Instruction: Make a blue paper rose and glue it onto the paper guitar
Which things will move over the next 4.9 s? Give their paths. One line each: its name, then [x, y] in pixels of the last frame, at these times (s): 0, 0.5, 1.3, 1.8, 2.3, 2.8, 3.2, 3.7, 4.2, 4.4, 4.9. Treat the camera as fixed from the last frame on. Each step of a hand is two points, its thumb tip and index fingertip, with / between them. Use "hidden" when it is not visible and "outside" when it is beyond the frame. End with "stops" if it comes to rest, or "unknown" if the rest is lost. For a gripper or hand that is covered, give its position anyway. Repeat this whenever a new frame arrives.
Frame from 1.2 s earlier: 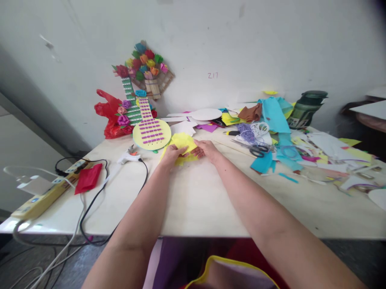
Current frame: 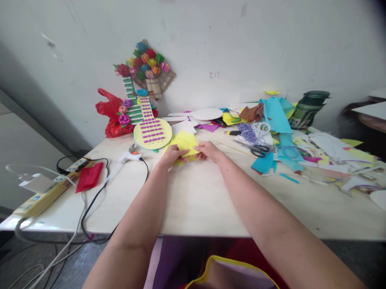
left hand: [190, 152]/[189, 151] [189, 152]/[189, 149] [190, 153]/[190, 150] [192, 153]/[191, 147] [188, 146]/[182, 151] [187, 147]/[183, 151] [188, 150]/[186, 149] [188, 149]/[185, 150] [186, 148]/[182, 150] stops
right hand: [192, 148]/[197, 151] [192, 149]/[196, 151] [191, 150]/[193, 150] [190, 150]/[190, 148] [188, 150]/[191, 149] [196, 139]/[197, 145] [195, 142]/[196, 145] [196, 144]/[197, 146] [196, 145]/[194, 143] stops

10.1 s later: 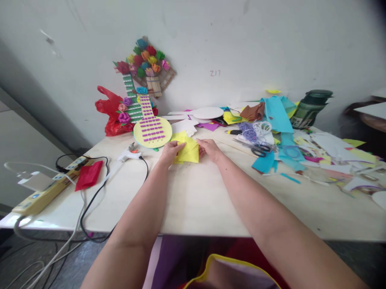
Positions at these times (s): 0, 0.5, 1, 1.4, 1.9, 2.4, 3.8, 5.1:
left hand: [186, 145]/[182, 148] [186, 146]/[182, 149] [186, 144]/[183, 147] [189, 149]/[187, 148] [189, 147]/[188, 146] [187, 145]/[184, 148] [190, 151]/[190, 148] [185, 143]/[184, 142]

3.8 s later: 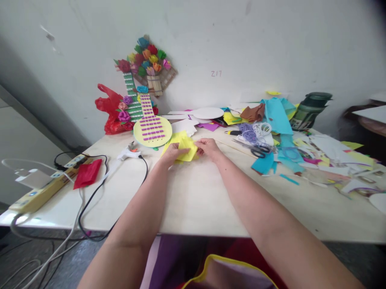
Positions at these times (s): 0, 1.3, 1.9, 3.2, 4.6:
left hand: [190, 151]/[190, 148] [185, 143]/[184, 141] [185, 144]/[185, 144] [184, 143]/[184, 140] [182, 144]/[185, 140]
right hand: [194, 143]/[194, 145] [193, 143]/[195, 147] [195, 142]/[195, 142] [187, 148]/[185, 147] [188, 147]/[189, 151]

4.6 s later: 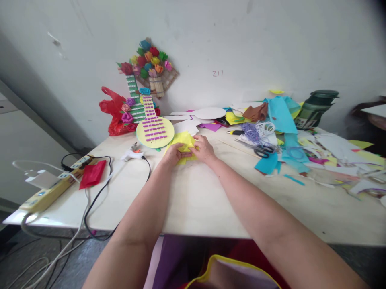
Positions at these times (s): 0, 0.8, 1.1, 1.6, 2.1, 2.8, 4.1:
left hand: [184, 145]/[188, 140] [191, 149]/[192, 146] [188, 145]/[188, 143] [186, 143]/[186, 141] [187, 143]/[187, 142] [186, 142]/[187, 141] [190, 146]/[189, 146]

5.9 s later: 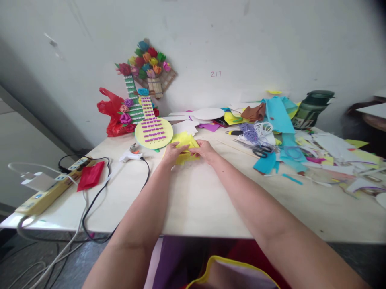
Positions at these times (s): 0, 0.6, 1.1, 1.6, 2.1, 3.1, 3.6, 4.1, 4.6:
left hand: [189, 146]/[188, 146] [187, 144]/[185, 144] [187, 145]/[186, 145] [188, 147]/[188, 147] [188, 148]/[187, 147] [185, 147]/[185, 145] [185, 147]/[187, 143] [183, 141]/[184, 144] [187, 144]/[185, 146]
right hand: [187, 150]/[191, 147] [190, 148]/[192, 146] [191, 147]/[192, 147] [190, 147]/[193, 148] [191, 147]/[192, 146] [195, 147]/[192, 144] [192, 145]/[192, 146] stops

